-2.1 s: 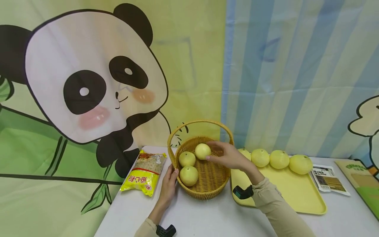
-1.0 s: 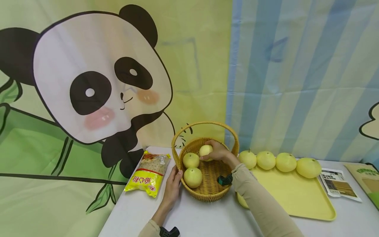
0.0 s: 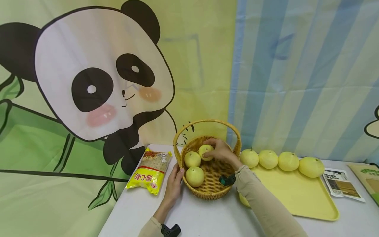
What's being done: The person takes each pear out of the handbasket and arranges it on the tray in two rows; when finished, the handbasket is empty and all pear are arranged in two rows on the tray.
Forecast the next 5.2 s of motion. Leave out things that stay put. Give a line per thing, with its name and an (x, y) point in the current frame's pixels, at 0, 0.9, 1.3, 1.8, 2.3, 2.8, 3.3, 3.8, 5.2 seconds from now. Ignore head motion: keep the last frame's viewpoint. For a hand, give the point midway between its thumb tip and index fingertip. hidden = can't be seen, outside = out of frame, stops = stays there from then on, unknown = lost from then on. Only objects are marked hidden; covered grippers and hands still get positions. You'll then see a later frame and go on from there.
yellow pear: (206, 153) (205, 152) (208, 158) (226, 162) (247, 166) (251, 170) (250, 176) stops
right hand: (201, 149) (199, 150) (203, 155) (222, 160) (245, 163) (248, 167) (247, 173) (248, 171) (205, 161)

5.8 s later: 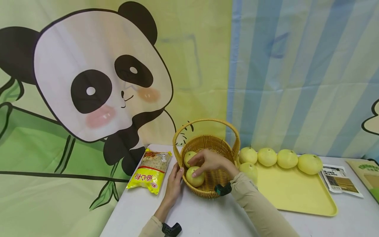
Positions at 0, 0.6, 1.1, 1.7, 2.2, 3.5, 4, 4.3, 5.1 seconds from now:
yellow pear: (195, 176) (196, 178) (198, 175) (203, 163) (223, 163) (272, 166) (270, 171) (268, 174) (268, 174)
right hand: (189, 170) (191, 178) (192, 175) (198, 159) (220, 160) (272, 161) (270, 167) stops

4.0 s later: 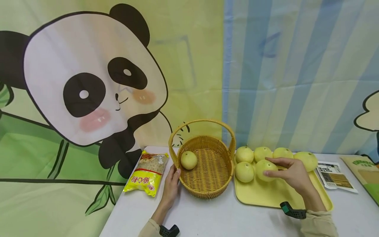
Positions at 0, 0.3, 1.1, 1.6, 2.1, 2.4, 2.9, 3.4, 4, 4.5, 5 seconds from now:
yellow pear: (188, 160) (188, 160) (188, 160) (188, 160) (188, 160) (188, 160) (189, 160) (189, 164) (194, 163) (203, 163) (216, 167)
right hand: (266, 166) (263, 168) (264, 167) (245, 162) (207, 156) (198, 151) (186, 155) (185, 165) (189, 165) (196, 162) (210, 165)

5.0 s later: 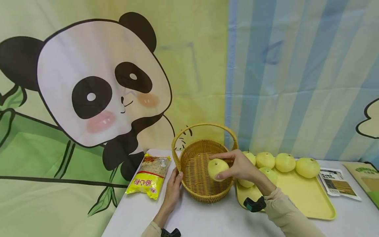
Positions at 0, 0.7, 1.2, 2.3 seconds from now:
yellow pear: (218, 170) (251, 168) (279, 166) (288, 178)
right hand: (212, 168) (247, 164) (276, 160) (286, 173)

